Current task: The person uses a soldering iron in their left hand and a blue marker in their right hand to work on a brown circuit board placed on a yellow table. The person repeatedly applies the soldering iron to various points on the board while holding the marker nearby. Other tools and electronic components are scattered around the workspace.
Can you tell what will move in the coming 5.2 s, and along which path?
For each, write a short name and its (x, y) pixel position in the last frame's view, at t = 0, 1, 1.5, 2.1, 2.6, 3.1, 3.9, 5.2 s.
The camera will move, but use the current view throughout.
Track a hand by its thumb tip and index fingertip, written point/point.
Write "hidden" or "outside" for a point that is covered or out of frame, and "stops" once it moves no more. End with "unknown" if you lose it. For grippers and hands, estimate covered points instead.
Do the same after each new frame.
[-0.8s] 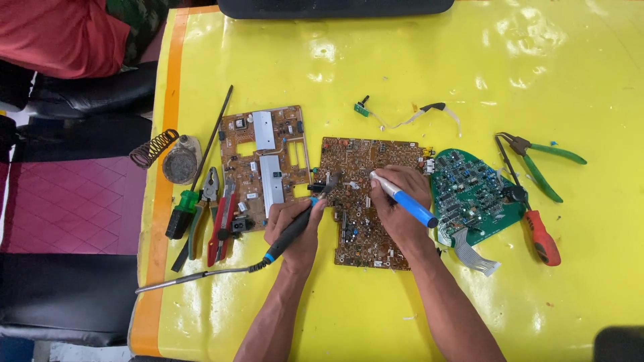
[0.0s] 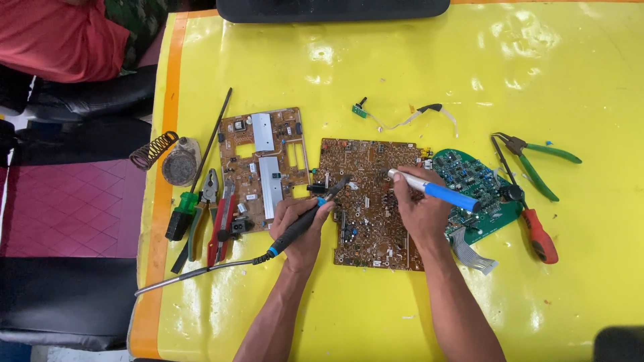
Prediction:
blue and white marker-like desoldering pump: (434, 190) (436, 190) (446, 185) (450, 182) (455, 183) (450, 182) (444, 187) (454, 187)
right hand: (397, 175)/(396, 172) (405, 171)/(403, 168) (418, 169)/(417, 172) (423, 167)/(421, 175) (429, 170)/(428, 181) (421, 172)/(420, 180) (415, 173)/(413, 181) (419, 176)/(420, 184)

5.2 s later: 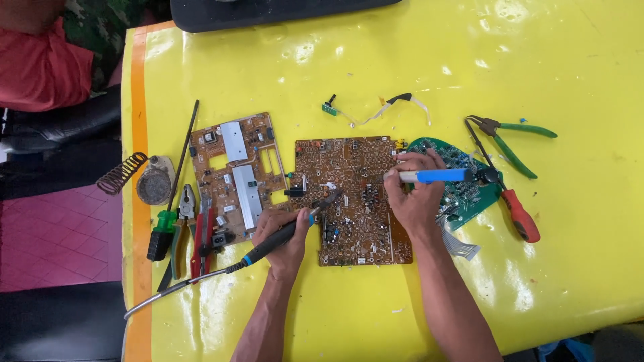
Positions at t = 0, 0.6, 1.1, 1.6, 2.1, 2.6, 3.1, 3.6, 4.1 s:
black and blue soldering iron: (282, 236) (282, 237) (281, 239) (64, 308) (54, 294) (80, 240) (89, 228) (84, 228) (82, 231)
left hand: (304, 212)/(299, 213) (304, 213)/(300, 214) (304, 212)/(298, 214) (65, 260)/(60, 264) (61, 248)/(56, 262) (94, 197)/(84, 207) (101, 189)/(91, 198) (103, 195)/(85, 200) (108, 200)/(83, 202)
right hand: (393, 168)/(394, 176) (401, 163)/(402, 171) (394, 166)/(394, 170) (389, 161)/(390, 164) stops

